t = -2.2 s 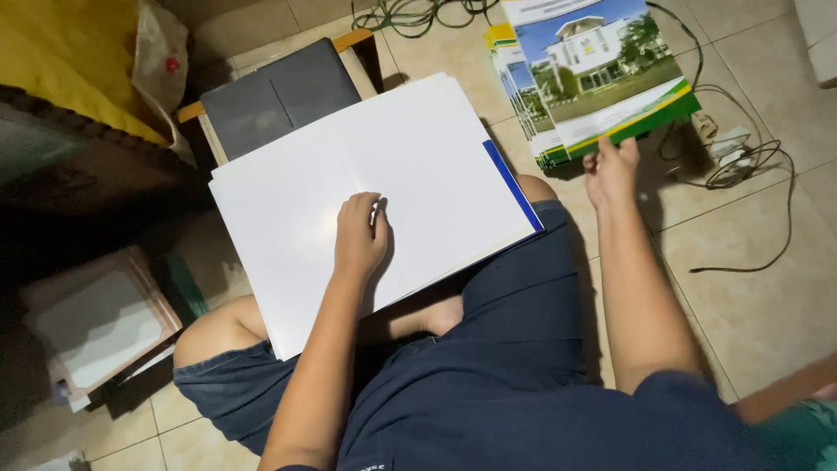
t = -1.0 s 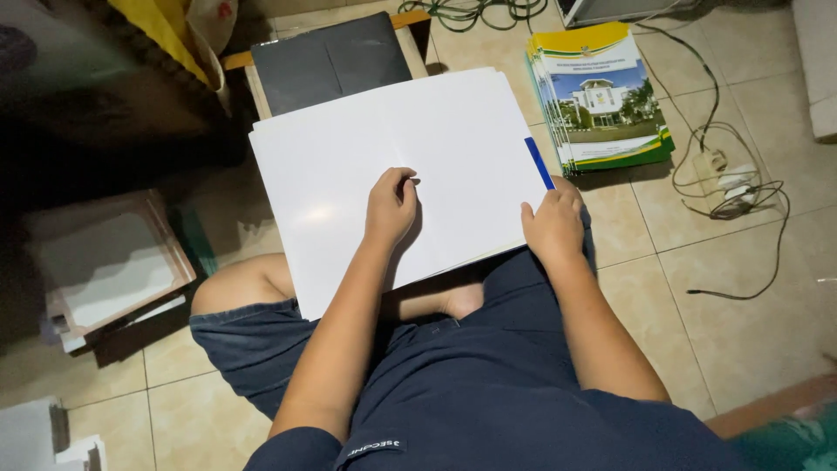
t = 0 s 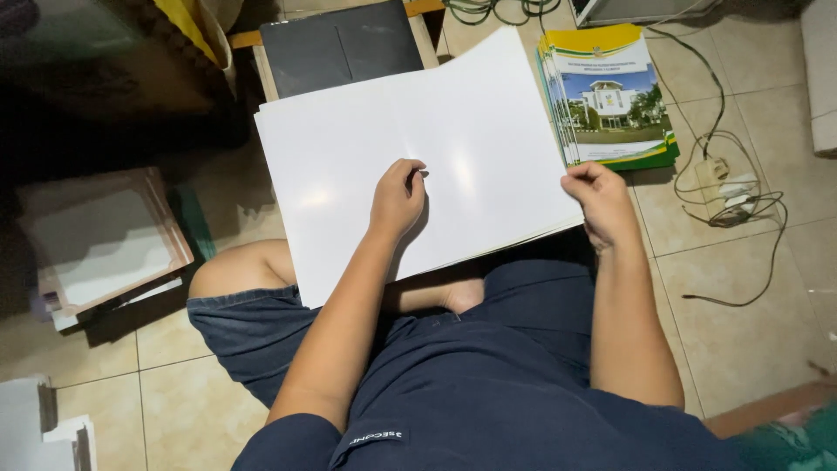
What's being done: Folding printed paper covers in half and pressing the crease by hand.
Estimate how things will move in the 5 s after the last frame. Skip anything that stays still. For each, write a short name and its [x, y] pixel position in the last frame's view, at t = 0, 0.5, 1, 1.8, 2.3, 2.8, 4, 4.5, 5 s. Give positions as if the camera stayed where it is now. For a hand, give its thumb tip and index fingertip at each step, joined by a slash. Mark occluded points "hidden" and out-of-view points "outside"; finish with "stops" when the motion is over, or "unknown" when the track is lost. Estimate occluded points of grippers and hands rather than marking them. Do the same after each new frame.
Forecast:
printed paper cover with building photo: [421, 173] [415, 170] [419, 167] [418, 174] [427, 166] [411, 196] [399, 194] stops
left hand: [418, 174]/[425, 168] [419, 174]/[426, 170] [420, 173]/[426, 171] [420, 175]/[427, 170] [417, 172]/[424, 166] [303, 165]/[341, 167] [431, 135]/[418, 106] [426, 134]/[411, 107] [424, 136]/[411, 107]
right hand: [566, 179]/[567, 172] [552, 199]/[561, 152] [545, 222]/[567, 148] [543, 190]/[564, 167] [580, 174]/[575, 171] [473, 218]/[466, 189] [453, 197]/[459, 164] [430, 129]/[429, 98] [444, 155]/[442, 124]

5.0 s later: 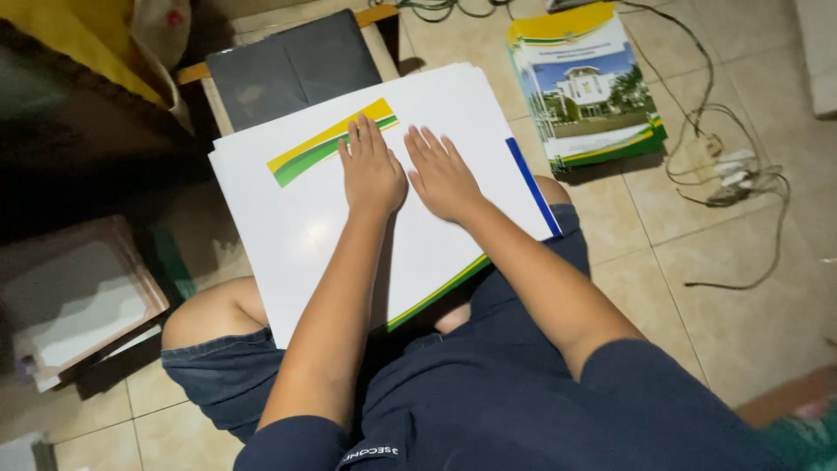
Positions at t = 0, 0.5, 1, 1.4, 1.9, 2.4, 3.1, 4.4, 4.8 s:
left hand: [388, 152]/[372, 123] [386, 151]/[372, 122] [389, 148]/[369, 122] [386, 153]/[371, 123] [386, 153]/[371, 123] [390, 151]/[372, 123] [387, 150]/[372, 122] [398, 167]/[382, 137] [394, 168]/[380, 138]
right hand: [409, 171]/[405, 138] [422, 193]/[416, 161] [391, 145]/[384, 111] [408, 172]/[404, 140] [424, 201]/[420, 170] [393, 150]/[390, 117] [383, 130]/[383, 98] [403, 163]/[402, 131] [430, 213]/[427, 180]

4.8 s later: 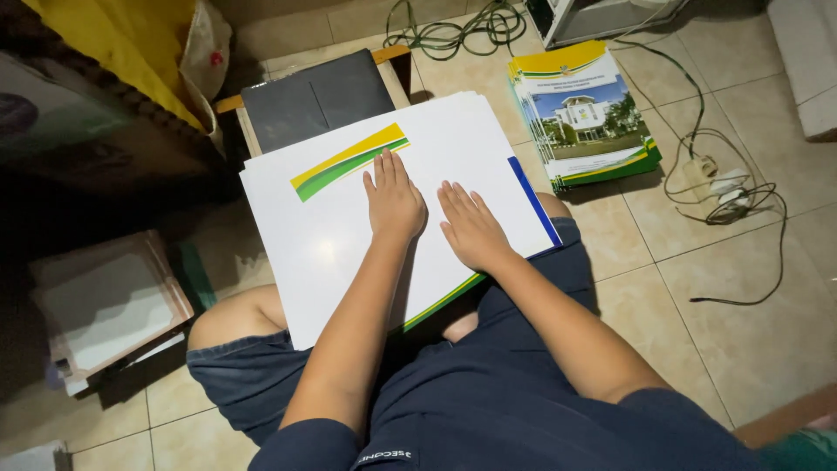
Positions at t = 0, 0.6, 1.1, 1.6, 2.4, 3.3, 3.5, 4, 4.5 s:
left hand: [408, 184]/[395, 158] [407, 185]/[394, 158] [408, 185]/[395, 158] [408, 186]/[395, 158] [408, 148]/[399, 124] [412, 156]/[402, 131] [407, 155]/[401, 131] [398, 158]/[383, 134] [397, 158]/[384, 133]
right hand: [441, 223]/[439, 194] [431, 206]/[426, 178] [401, 154]/[398, 127] [429, 205]/[424, 177] [451, 239]/[446, 209] [424, 190]/[425, 161] [420, 174]/[419, 145] [438, 218]/[440, 188] [415, 179]/[414, 150]

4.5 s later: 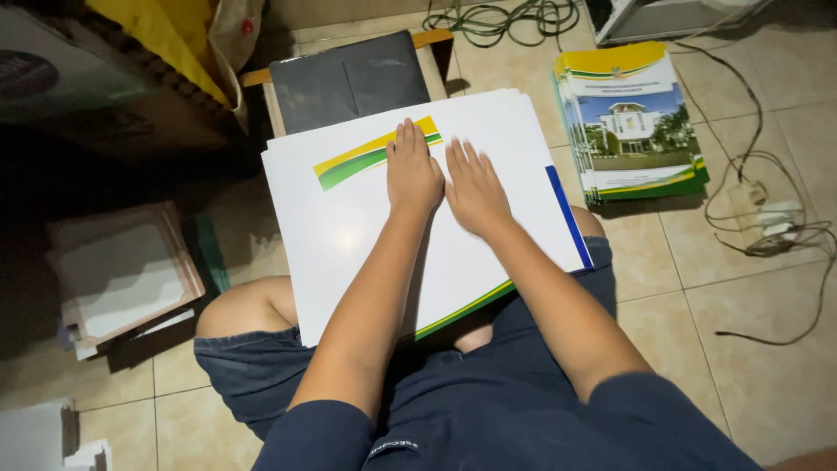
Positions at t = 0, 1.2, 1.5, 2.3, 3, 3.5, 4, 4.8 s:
printed paper cover with building photo: [413, 226] [486, 188] [438, 215] [541, 175] [631, 120] [642, 130] stops
printed paper cover with building photo: [515, 157] [515, 157] [515, 157] [515, 157] [515, 157] [515, 157] [423, 210] [426, 207]
left hand: [428, 156]/[417, 128] [460, 257]/[453, 207] [438, 237]/[414, 232] [449, 207]/[449, 214] [434, 209]/[436, 205] [436, 203]/[438, 200] stops
right hand: [445, 183]/[448, 150] [514, 242]/[512, 251] [453, 282]/[456, 279] [587, 260]/[585, 248] [627, 184]/[627, 184] [558, 236]/[573, 221] [566, 230]/[580, 221] [585, 229]/[581, 213]

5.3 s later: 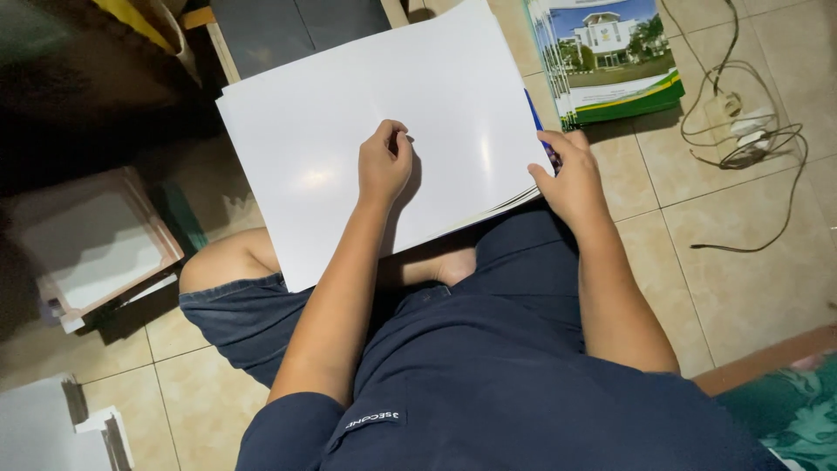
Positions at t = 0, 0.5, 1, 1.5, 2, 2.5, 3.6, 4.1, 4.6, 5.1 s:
printed paper cover with building photo: [387, 144] [385, 144] [367, 156] [354, 146] [310, 168] [336, 174] [342, 175] [349, 180] [350, 177] [344, 183]
left hand: [400, 137]/[406, 136] [400, 138]/[406, 136] [402, 135]/[408, 138] [317, 139]/[323, 129] [259, 176]/[254, 172] [301, 197]/[279, 190] [381, 118]/[352, 87] [368, 119]/[352, 88] [366, 116]/[352, 88] [366, 123]/[350, 90]
right hand: [533, 167]/[542, 135] [531, 167]/[535, 140] [493, 181]/[483, 154] [394, 204]/[382, 190] [414, 199]/[396, 180] [405, 189]/[398, 156] [433, 168]/[409, 141] [418, 153]/[389, 133] [378, 101]/[349, 72] [395, 150]/[389, 117]

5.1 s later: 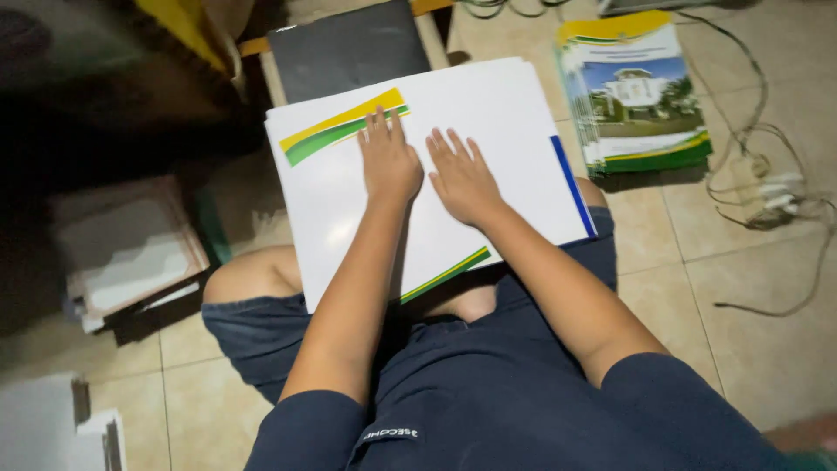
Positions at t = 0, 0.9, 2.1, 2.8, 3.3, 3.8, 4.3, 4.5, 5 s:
right hand: [432, 172]/[428, 141] [420, 156]/[410, 126] [417, 150]/[415, 119] [407, 133]/[404, 102] [443, 202]/[439, 169] [414, 147]/[413, 116] [422, 159]/[422, 127] [407, 130]/[406, 98] [430, 180]/[425, 149]

